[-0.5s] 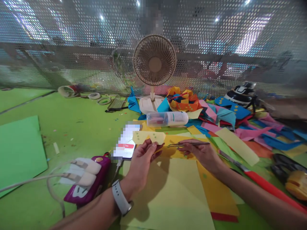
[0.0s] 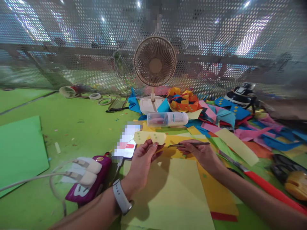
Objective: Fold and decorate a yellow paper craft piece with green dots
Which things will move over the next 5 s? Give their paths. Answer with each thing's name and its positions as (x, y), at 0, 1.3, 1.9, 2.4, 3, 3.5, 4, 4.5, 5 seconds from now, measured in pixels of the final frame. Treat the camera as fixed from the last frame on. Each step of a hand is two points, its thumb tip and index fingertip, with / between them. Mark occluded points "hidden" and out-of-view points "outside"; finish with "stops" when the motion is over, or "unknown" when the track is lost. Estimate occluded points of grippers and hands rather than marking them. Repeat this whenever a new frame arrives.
folded yellow paper piece with green dots: (150, 137) (154, 142) (155, 142) stops
curved metal tweezers: (189, 144) (196, 148) (194, 145) stops
left hand: (159, 144)/(155, 143) (160, 150)/(156, 147) (161, 150)/(157, 148) (162, 150)/(158, 148) (162, 150)/(158, 148) (162, 151)/(159, 148) (162, 151)/(160, 148) stops
right hand: (184, 144)/(180, 144) (192, 148)/(186, 145) (194, 142)/(190, 143) (194, 142)/(189, 143) stops

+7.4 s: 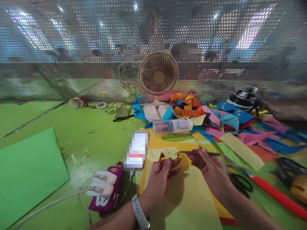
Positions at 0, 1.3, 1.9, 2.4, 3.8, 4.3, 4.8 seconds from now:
folded yellow paper piece with green dots: (162, 152) (165, 151) (164, 151) (166, 152) (174, 156) (177, 158) (178, 159)
left hand: (174, 159)/(171, 159) (176, 158)/(177, 158) (174, 157)/(177, 156) (177, 158)/(179, 157) (185, 167)/(186, 171) (188, 169)/(190, 177) (189, 172)/(191, 183)

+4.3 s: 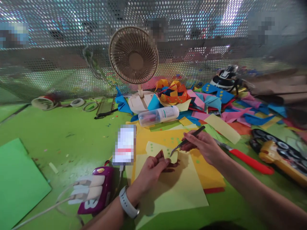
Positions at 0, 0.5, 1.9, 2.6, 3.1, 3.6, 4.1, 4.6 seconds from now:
folded yellow paper piece with green dots: (162, 150) (163, 151) (160, 150) (157, 156) (183, 121) (201, 90) (197, 96) (197, 96)
curved metal tweezers: (187, 140) (188, 141) (184, 147) (183, 152) (216, 132) (233, 95) (210, 115) (201, 155)
left hand: (174, 159)/(176, 164) (175, 161)/(178, 170) (173, 160)/(172, 161) (167, 155)/(166, 148) (162, 152)/(162, 144) (163, 151)/(164, 147) (166, 154)/(165, 150) (173, 165)/(177, 163)
right hand: (185, 135)/(184, 139) (184, 136)/(183, 142) (175, 153)/(173, 148) (174, 159)/(172, 156) (200, 129)/(199, 123) (219, 93)/(217, 89) (202, 113)/(198, 111) (196, 158)/(189, 156)

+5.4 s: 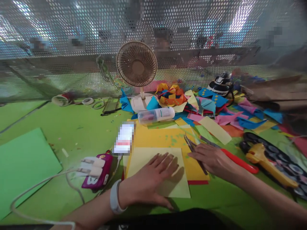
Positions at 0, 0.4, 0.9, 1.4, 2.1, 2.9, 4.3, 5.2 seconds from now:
pale yellow paper sheet: (156, 172) (157, 171) (155, 162) (152, 160) (151, 157) (151, 155) (152, 156) (152, 158)
left hand: (174, 210)/(180, 167) (172, 200)/(177, 167) (165, 184)/(175, 182) (154, 167)/(149, 175) (157, 177)/(165, 167) (155, 170)/(163, 158) (157, 173)/(163, 158) (160, 209)/(169, 169)

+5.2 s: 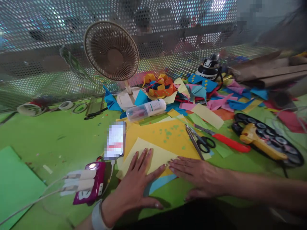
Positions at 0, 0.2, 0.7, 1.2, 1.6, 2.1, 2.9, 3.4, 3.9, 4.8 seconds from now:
pale yellow paper sheet: (146, 159) (149, 160) (146, 165) (142, 168) (145, 165) (141, 166) (168, 148) (159, 140) (157, 135) (157, 136)
left hand: (162, 209)/(166, 166) (156, 212)/(162, 172) outside/(140, 185) outside/(136, 186) outside/(135, 187) outside/(133, 188) (146, 161)/(156, 152) (153, 160)/(153, 156) (155, 157)/(159, 144) (168, 176)/(160, 147)
right hand: (188, 202)/(170, 170) (194, 198)/(177, 167) (198, 193)/(183, 168) (175, 212)/(156, 176) (189, 177)/(179, 157) (155, 162)/(151, 142) (180, 138)/(172, 136) (175, 151)/(168, 149) (167, 139)/(171, 142) (170, 164)/(163, 148)

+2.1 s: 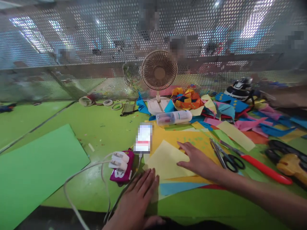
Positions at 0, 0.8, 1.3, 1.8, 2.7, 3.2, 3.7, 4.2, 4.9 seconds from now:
pale yellow paper sheet: (166, 162) (201, 148) (185, 144) (184, 138) (183, 139) stops
left hand: (161, 223)/(160, 178) (182, 153)/(192, 147) (179, 159)/(178, 157) (182, 156)/(187, 146) (193, 178)/(185, 150) (181, 164)/(168, 144) (198, 191)/(188, 156) (196, 181)/(184, 152) (192, 179)/(181, 151)
right hand: (179, 163)/(177, 144) (212, 143)/(204, 139) (200, 157)/(192, 154) (193, 144)/(196, 149) (194, 169)/(188, 152) (194, 170)/(188, 151) (194, 170)/(188, 152) (193, 169)/(188, 151) (194, 168)/(188, 150)

